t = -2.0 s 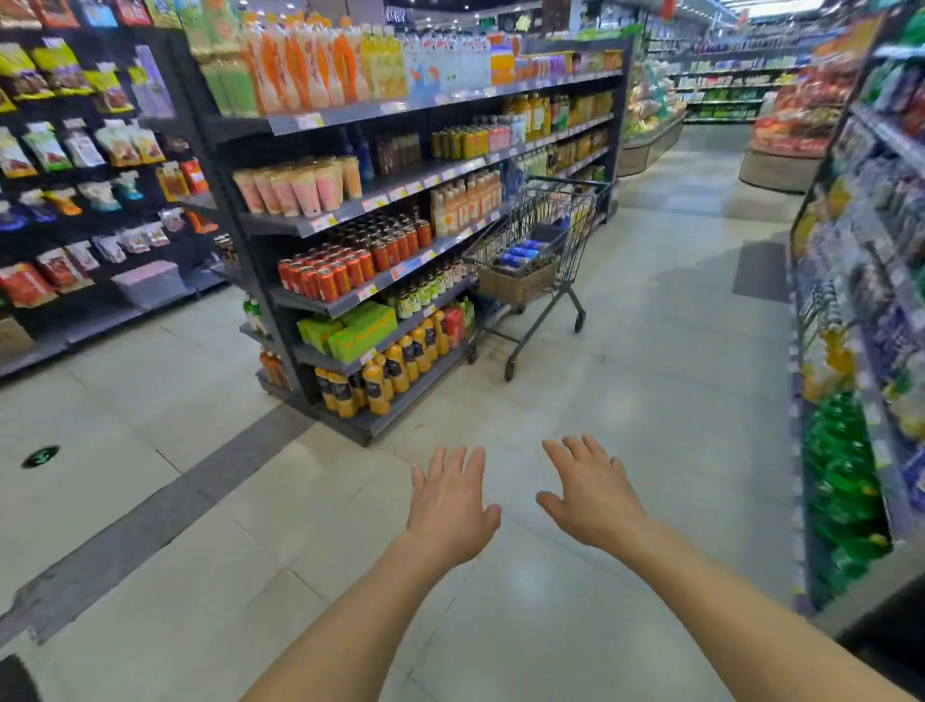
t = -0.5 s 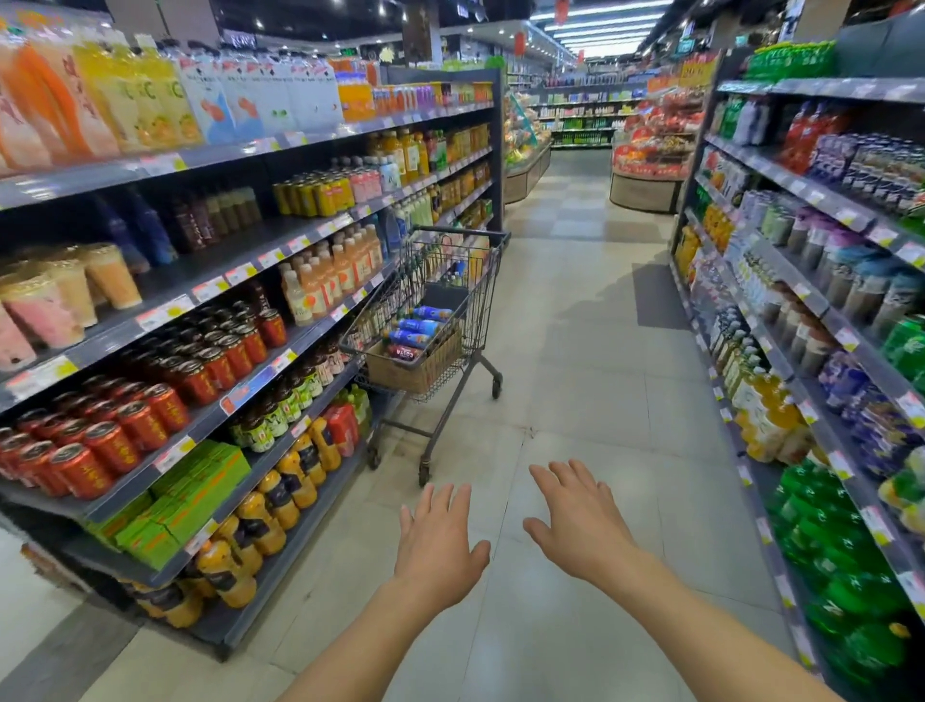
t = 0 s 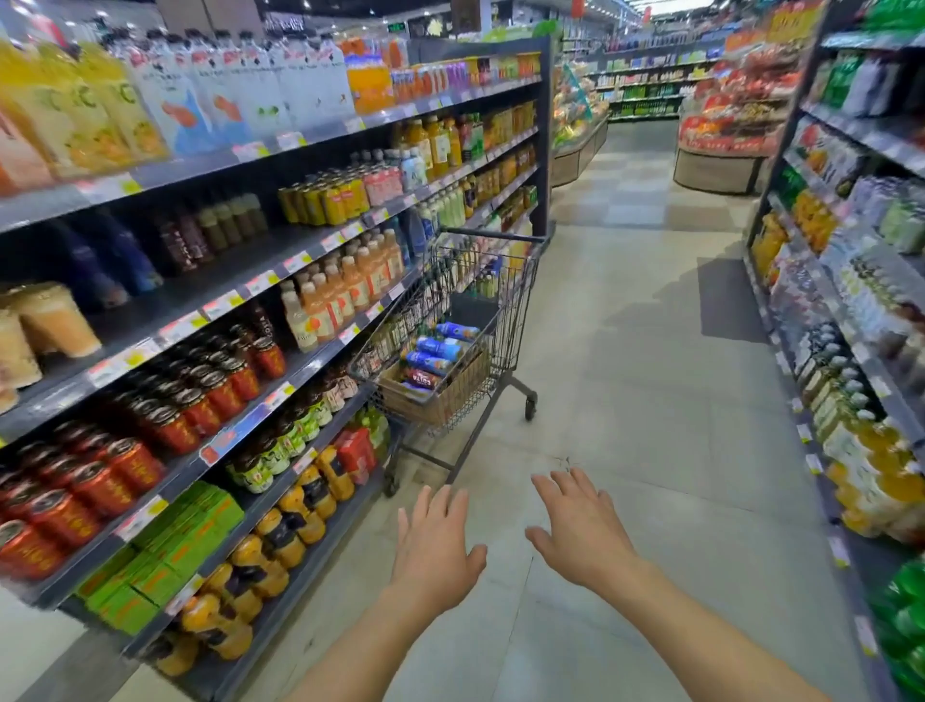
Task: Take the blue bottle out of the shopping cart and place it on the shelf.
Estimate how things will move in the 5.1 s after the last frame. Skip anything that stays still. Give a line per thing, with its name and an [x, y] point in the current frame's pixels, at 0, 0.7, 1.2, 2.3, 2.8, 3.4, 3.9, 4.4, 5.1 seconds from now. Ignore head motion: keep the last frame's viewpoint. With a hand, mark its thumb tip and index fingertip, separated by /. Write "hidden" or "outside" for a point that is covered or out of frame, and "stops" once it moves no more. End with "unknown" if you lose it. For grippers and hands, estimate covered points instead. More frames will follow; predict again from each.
blue coffee bottle with yellow cap: [437, 347] [437, 347] [437, 347] [437, 347] [437, 347] [432, 342] [426, 328] [390, 313] [307, 301]
blue coffee bottle with yellow cap: [457, 331] [457, 331] [457, 331] [457, 331] [457, 331] [450, 329] [443, 315] [403, 302] [331, 288]
left hand: [483, 535]/[462, 478] [451, 385]/[439, 356] [458, 332]/[445, 314] [434, 323]/[417, 319] [444, 335]/[432, 344] [451, 341]/[434, 350] [444, 332]/[425, 339] [411, 324]/[397, 324] [334, 322]/[303, 318]
right hand: [528, 519]/[534, 471] [483, 371]/[491, 349] [484, 316]/[488, 298] [453, 296]/[451, 289] [454, 309]/[458, 313] [457, 334]/[461, 327] [451, 322]/[456, 318] [416, 314]/[414, 307] [345, 315]/[342, 300]

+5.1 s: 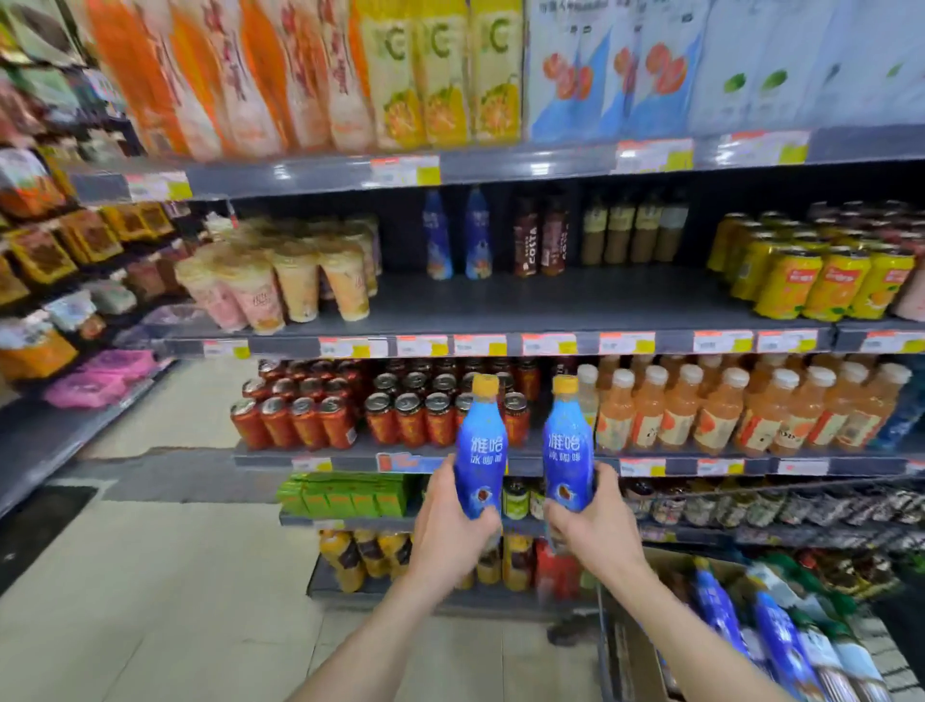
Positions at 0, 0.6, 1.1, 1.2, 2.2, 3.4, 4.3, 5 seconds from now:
blue coffee bottle with yellow cap: [481, 453] [428, 350] [412, 315] [411, 305] [426, 250] [432, 245] stops
blue coffee bottle with yellow cap: [568, 449] [492, 262] [479, 247] stops
left hand: [496, 514]/[475, 462] [445, 390]/[425, 353] [427, 360]/[412, 329] [426, 349]/[409, 318] [437, 286]/[418, 265] [476, 376]/[476, 359] [700, 622]/[693, 603] [762, 656]/[720, 650]
right hand: [546, 507]/[576, 475] [473, 300]/[499, 274] [466, 272]/[489, 257] [468, 273]/[489, 257] [487, 343]/[494, 325] [495, 360]/[504, 335] [797, 659]/[807, 654] [771, 669]/[814, 672]

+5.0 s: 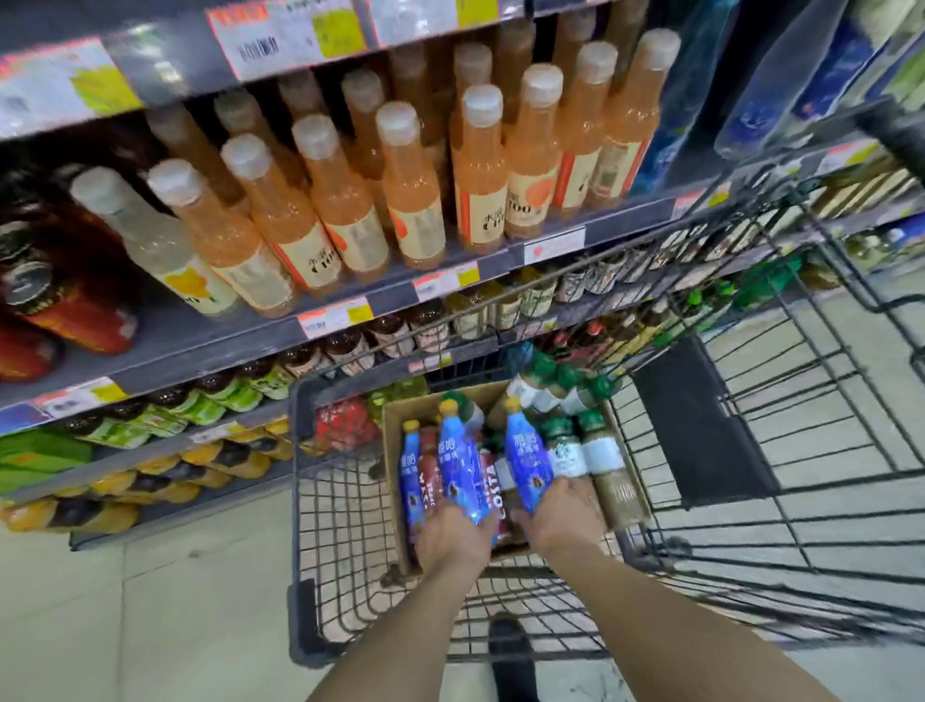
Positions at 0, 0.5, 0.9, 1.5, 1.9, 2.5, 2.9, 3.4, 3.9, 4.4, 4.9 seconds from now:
blue coffee bottle with yellow cap: [461, 466] [447, 484] [366, 479] outside outside hidden hidden outside outside outside outside
blue coffee bottle with yellow cap: [528, 457] [530, 466] [461, 444] [37, 480] outside outside outside outside outside outside outside
left hand: [495, 509]/[457, 512] [479, 528]/[453, 525] [416, 541]/[394, 535] [34, 637]/outside outside outside outside outside outside outside outside
right hand: [512, 509]/[557, 489] [516, 510]/[552, 502] [451, 512]/[489, 496] [69, 591]/[161, 526] outside outside outside outside outside outside outside

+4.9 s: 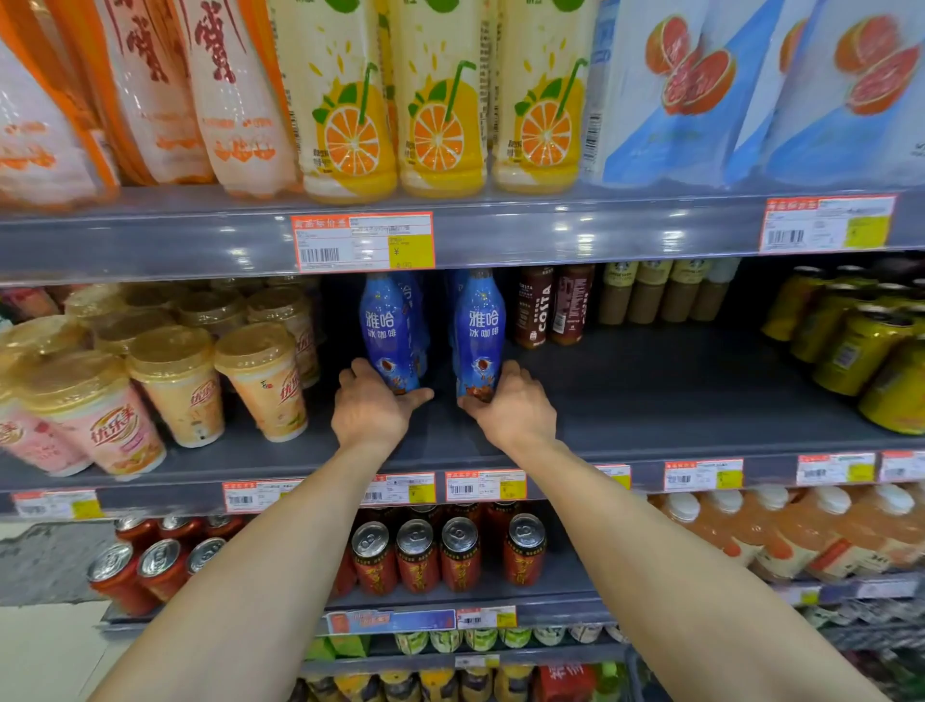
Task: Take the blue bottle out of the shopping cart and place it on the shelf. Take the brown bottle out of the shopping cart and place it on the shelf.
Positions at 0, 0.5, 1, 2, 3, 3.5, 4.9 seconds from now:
blue coffee bottle with yellow cap: [387, 330] [388, 336] [398, 350] stops
brown Starbucks bottle with green cap: outside outside outside outside outside outside [875, 400]
brown Starbucks bottle with green cap: outside outside outside outside outside outside [761, 360]
left hand: [432, 391]/[369, 375] [406, 416]/[367, 397] outside/[542, 660] outside outside outside [801, 434]/[751, 393]
right hand: [461, 399]/[499, 379] [470, 408]/[508, 388] [609, 642]/[625, 593] outside outside outside [829, 478]/[838, 422]

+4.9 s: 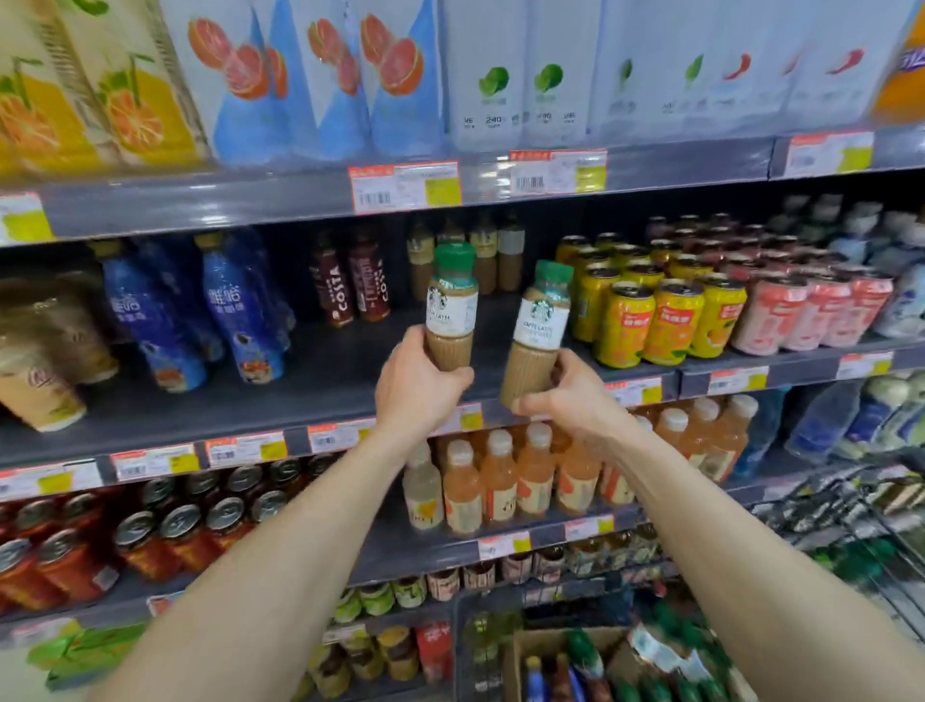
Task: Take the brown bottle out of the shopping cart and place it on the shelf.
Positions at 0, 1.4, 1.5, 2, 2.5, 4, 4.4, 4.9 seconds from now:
brown Starbucks bottle with green cap: [536, 336] [515, 260] stops
brown Starbucks bottle with green cap: [451, 311] [446, 320] [447, 319] [449, 314] [476, 269] [482, 259] stops
left hand: [474, 369]/[443, 340] [464, 362]/[436, 349] [465, 361]/[436, 349] [470, 359]/[440, 345] [494, 308]/[466, 294] [507, 479]/[500, 459] outside outside
right hand: [508, 405]/[533, 360] [502, 292]/[528, 280] [502, 294]/[528, 278] [499, 317]/[515, 303] [512, 414]/[522, 387] [563, 460]/[567, 434] outside/[742, 700] outside

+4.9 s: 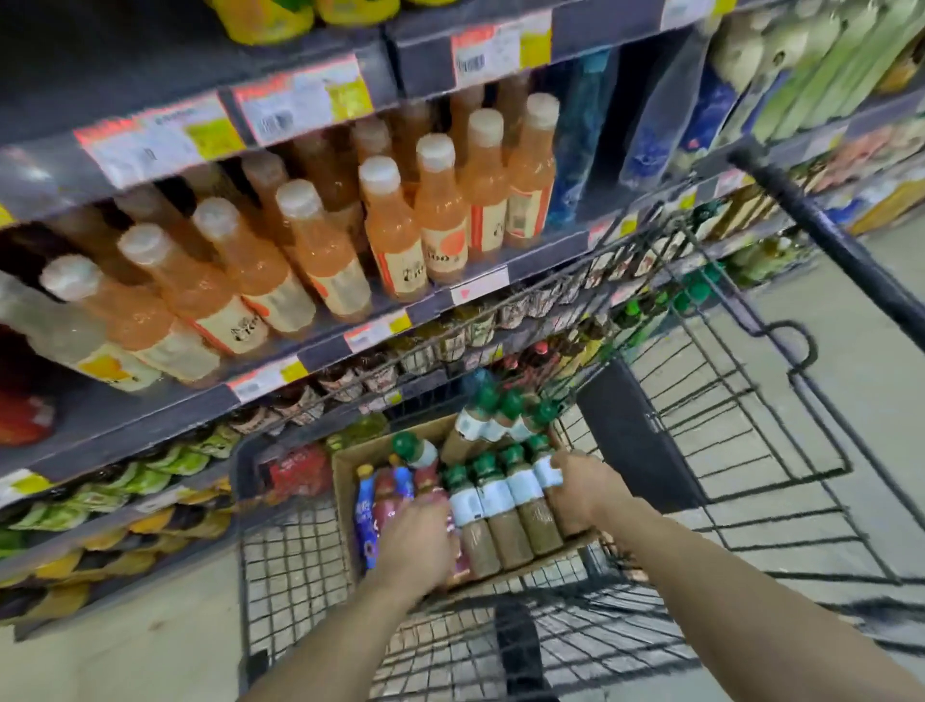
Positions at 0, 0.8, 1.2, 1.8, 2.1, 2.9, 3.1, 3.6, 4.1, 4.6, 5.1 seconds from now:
brown Starbucks bottle with green cap: [468, 426] [488, 415] [461, 425] [126, 479] outside outside outside outside outside outside outside
brown Starbucks bottle with green cap: [499, 423] [511, 413] [499, 413] [331, 397] outside outside outside outside outside outside outside
left hand: [456, 524]/[449, 508] [491, 428]/[472, 402] [476, 433]/[458, 406] [184, 473]/[112, 408] outside outside outside outside outside outside outside
right hand: [553, 488]/[555, 471] [501, 423]/[512, 393] [494, 418]/[501, 387] [295, 359]/[313, 302] outside outside outside outside outside outside outside/[11, 66]

